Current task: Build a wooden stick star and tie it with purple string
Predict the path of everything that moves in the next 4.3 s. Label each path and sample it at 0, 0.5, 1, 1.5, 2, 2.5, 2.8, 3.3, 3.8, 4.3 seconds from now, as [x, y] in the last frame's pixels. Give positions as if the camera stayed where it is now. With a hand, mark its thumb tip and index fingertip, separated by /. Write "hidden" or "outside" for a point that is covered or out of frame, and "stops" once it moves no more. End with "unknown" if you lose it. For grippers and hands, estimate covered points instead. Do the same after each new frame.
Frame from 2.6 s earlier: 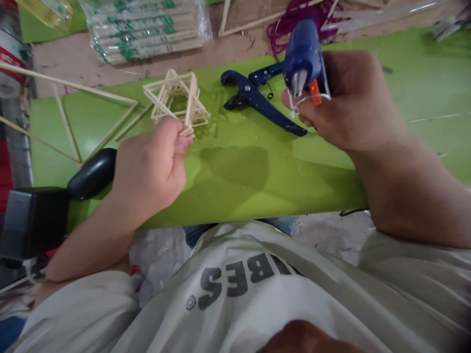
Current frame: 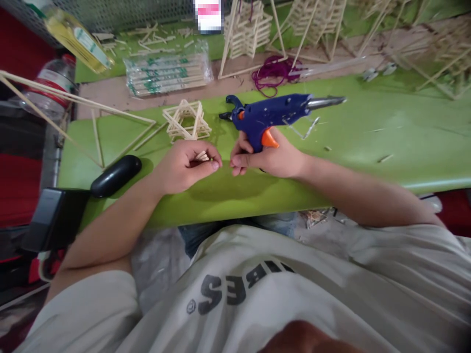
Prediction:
blue hot glue gun: [271, 116] [438, 167] outside outside [234, 124] [246, 136] [233, 133] [234, 130] [234, 132] [236, 128]
short wooden stick: [202, 156] [199, 158] [211, 157] [217, 153] hidden hidden hidden hidden hidden [217, 159]

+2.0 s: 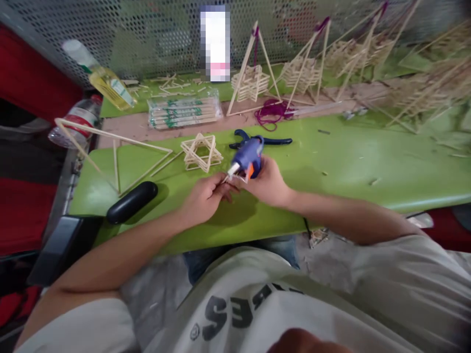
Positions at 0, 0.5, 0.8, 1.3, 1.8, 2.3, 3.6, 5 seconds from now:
blue hot glue gun: [248, 157] [256, 165] [242, 161] stops
short wooden stick: hidden [230, 191] [237, 190] [237, 190] [237, 190] [237, 190] [239, 199] [229, 200]
left hand: [234, 186]/[235, 192] [227, 184]/[226, 198] [224, 185]/[226, 188] [224, 187]/[225, 187] [225, 187]/[227, 184] [227, 188]/[226, 186] [238, 211]/[227, 211] [212, 201]/[207, 209]
right hand: [225, 188]/[246, 178] [231, 180]/[245, 183] [239, 181]/[247, 174] [242, 180]/[244, 175] [243, 181]/[242, 176] [243, 179]/[243, 175] [242, 186]/[246, 181] [243, 184]/[245, 183]

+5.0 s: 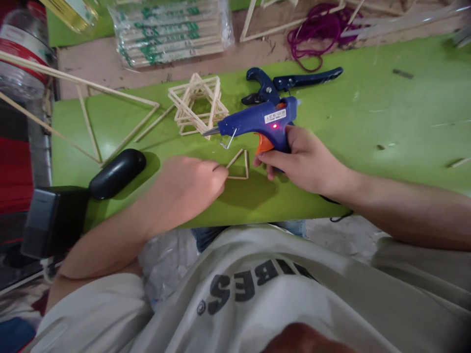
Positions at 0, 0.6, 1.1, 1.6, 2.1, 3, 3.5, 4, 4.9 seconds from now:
blue hot glue gun: [263, 120] [267, 116] [262, 122] [269, 111] [269, 111] [269, 110] [269, 109] [271, 105] [268, 103]
left hand: [215, 177]/[209, 186] [221, 173]/[217, 168] [216, 171]/[214, 177] [214, 167]/[215, 172] [226, 176]/[228, 162] [232, 175]/[227, 162] [228, 178]/[225, 164] [229, 178]/[226, 167] [229, 178]/[220, 174]
right hand: [257, 157]/[261, 156] [255, 152]/[262, 149] [253, 158]/[260, 153] [252, 150]/[261, 144] [254, 149]/[259, 141] [253, 150]/[260, 141] [253, 149]/[261, 142] [255, 145]/[261, 142] [257, 143]/[261, 137]

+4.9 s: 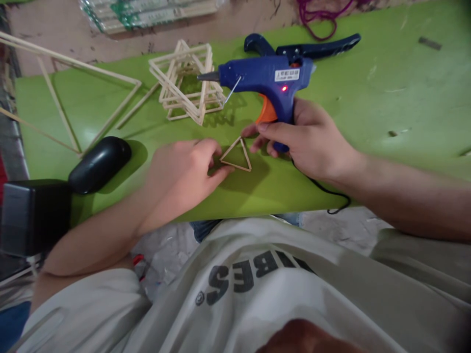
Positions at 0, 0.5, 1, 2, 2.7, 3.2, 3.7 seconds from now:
blue hot glue gun: [270, 78] [290, 62] [293, 66] [292, 70] [284, 72] [290, 63] [288, 68]
left hand: [225, 169]/[215, 165] [241, 252]/[245, 240] unknown
right hand: [255, 129]/[260, 122] [265, 120]/[270, 121] [264, 122]/[269, 130] [262, 125]/[268, 137] [260, 128]/[280, 120] [264, 121]/[285, 113] [262, 125]/[271, 112]

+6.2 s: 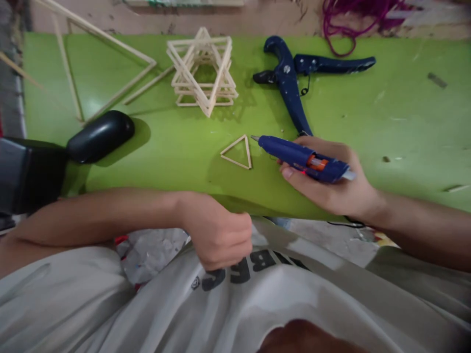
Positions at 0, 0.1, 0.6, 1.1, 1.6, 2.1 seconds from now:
blue hot glue gun: [302, 159] [301, 162] [296, 168] [291, 165] stops
left hand: [234, 251]/[227, 241] [243, 252]/[237, 242] [246, 243]/[233, 242] [246, 247]/[230, 239] [236, 239]/[226, 242] [243, 243]/[229, 242]
right hand: [279, 173]/[307, 184] [279, 174]/[302, 185] [277, 178]/[295, 185] [275, 172]/[294, 182] stops

